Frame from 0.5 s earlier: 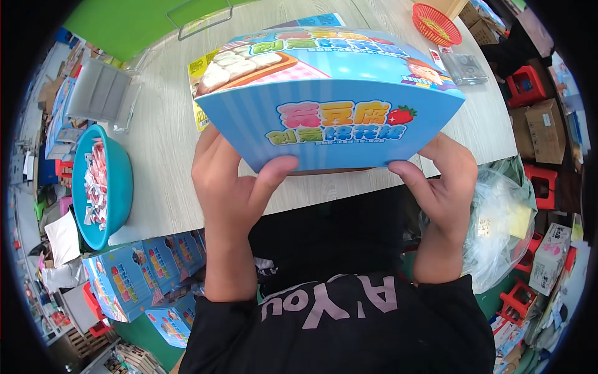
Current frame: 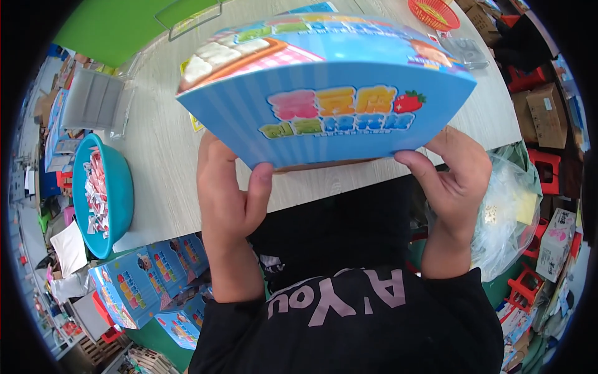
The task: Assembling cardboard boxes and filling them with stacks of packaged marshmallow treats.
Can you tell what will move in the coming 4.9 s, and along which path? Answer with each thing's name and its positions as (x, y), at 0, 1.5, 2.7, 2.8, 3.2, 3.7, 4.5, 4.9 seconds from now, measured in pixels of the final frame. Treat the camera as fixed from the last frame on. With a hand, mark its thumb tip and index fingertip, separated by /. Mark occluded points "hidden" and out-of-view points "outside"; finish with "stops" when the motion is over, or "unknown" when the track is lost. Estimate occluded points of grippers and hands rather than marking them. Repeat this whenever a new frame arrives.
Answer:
blue printed marshmallow box: (327, 89) (331, 107) (326, 95) (320, 96) (316, 99) (317, 100) (329, 96) (312, 95)
left hand: (261, 160)/(252, 138) (258, 158)/(194, 102) (289, 166)/(304, 137) (288, 166)/(305, 141) (290, 162)/(312, 152) (296, 164)/(310, 160) (293, 123)/(290, 88) (310, 73)/(295, 23)
right hand: (396, 156)/(407, 132) (396, 153)/(404, 135) (388, 153)/(417, 102) (386, 151)/(397, 119) (382, 155)/(384, 134) (372, 161)/(379, 143) (390, 147)/(403, 102) (321, 73)/(317, 22)

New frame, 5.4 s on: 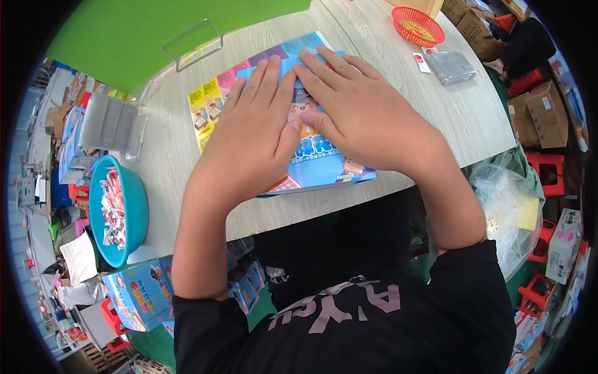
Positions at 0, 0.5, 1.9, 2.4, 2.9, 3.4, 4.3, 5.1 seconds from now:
blue printed marshmallow box: (301, 126) (303, 125) (327, 154) (418, 136) (488, 121) (502, 111) (472, 122) (244, 315)
left hand: (291, 120)/(287, 73) (290, 112)/(285, 68) (300, 151)/(290, 101) (413, 128)/(424, 85) (496, 109)/(503, 89) (509, 91)/(518, 87) (478, 95)/(470, 79) (213, 352)/(178, 317)
right hand: (308, 111)/(306, 65) (307, 106)/(301, 63) (324, 147)/(326, 96) (436, 135)/(451, 101) (506, 119)/(514, 107) (519, 108)/(528, 109) (501, 126)/(503, 111) (367, 213)/(350, 192)

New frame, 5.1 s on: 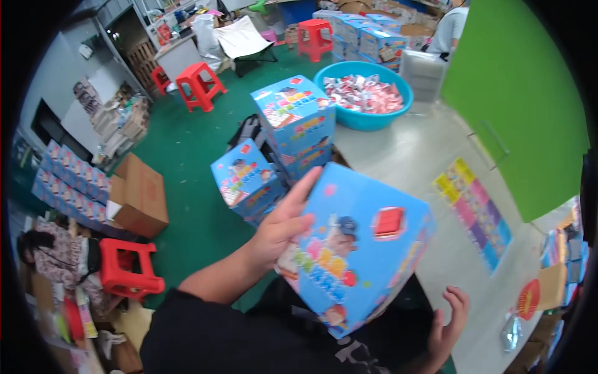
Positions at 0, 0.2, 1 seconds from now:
blue printed marshmallow box: (353, 245) (264, 240) (219, 155)
left hand: (314, 218)/(320, 172) (210, 216)/(206, 170) (186, 147)/(191, 136)
right hand: (441, 312)/(451, 295) (442, 298)/(444, 287) (437, 299)/(438, 290)

